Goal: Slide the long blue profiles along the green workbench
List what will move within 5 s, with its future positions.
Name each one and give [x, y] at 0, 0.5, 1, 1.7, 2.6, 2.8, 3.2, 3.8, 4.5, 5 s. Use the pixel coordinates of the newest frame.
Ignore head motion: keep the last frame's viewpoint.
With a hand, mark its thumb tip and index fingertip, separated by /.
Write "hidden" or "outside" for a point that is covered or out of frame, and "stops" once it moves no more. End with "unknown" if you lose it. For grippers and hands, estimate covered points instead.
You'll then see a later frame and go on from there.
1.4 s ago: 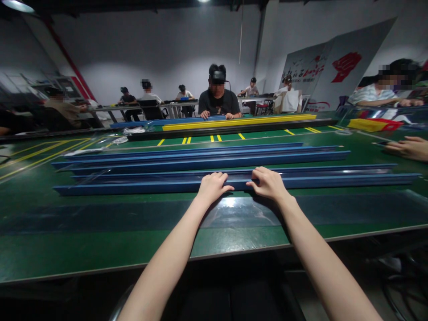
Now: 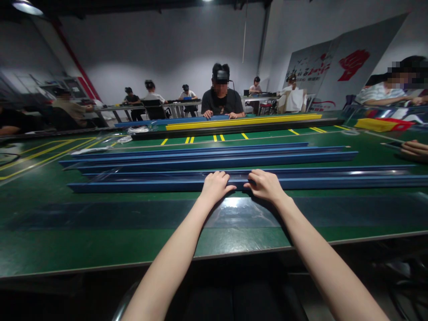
long blue channel profile: [254, 180] [263, 180] stops
right hand: [245, 183]/[251, 184] [256, 183]/[261, 183] [251, 185]/[249, 180] [250, 185]/[247, 179] [251, 185]/[246, 178] [250, 185]/[247, 178] [250, 185]/[246, 178] [251, 184]/[249, 179] stops

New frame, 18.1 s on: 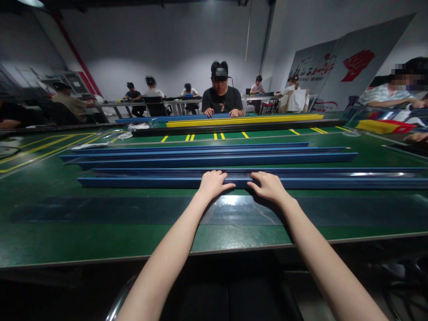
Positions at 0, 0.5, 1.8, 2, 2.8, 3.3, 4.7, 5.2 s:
long blue channel profile: [263, 179] [263, 179] [261, 179] [262, 178] [265, 179] [270, 180] [278, 179] [278, 179]
left hand: [235, 185]/[225, 180] [235, 185]/[225, 180] [216, 186]/[212, 182] [216, 185]/[212, 182] [217, 186]/[209, 181] [225, 187]/[216, 178] [227, 189]/[222, 183] [227, 188]/[222, 183]
right hand: [249, 183]/[250, 180] [249, 183]/[250, 180] [242, 178]/[251, 183] [234, 176]/[243, 180] [229, 172]/[233, 177] [238, 170]/[243, 177] [255, 167]/[253, 176] [244, 174]/[242, 179]

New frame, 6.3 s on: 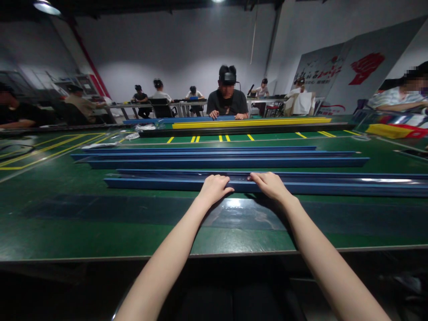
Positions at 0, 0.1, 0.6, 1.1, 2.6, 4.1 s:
long blue channel profile: [286, 183] [286, 183] [286, 182] [286, 183] [292, 184] [306, 184]
right hand: [250, 174]/[248, 181] [250, 174]/[248, 181] [254, 172]/[251, 183] [250, 175]/[253, 184] [247, 185]/[250, 185] [250, 186]/[259, 187]

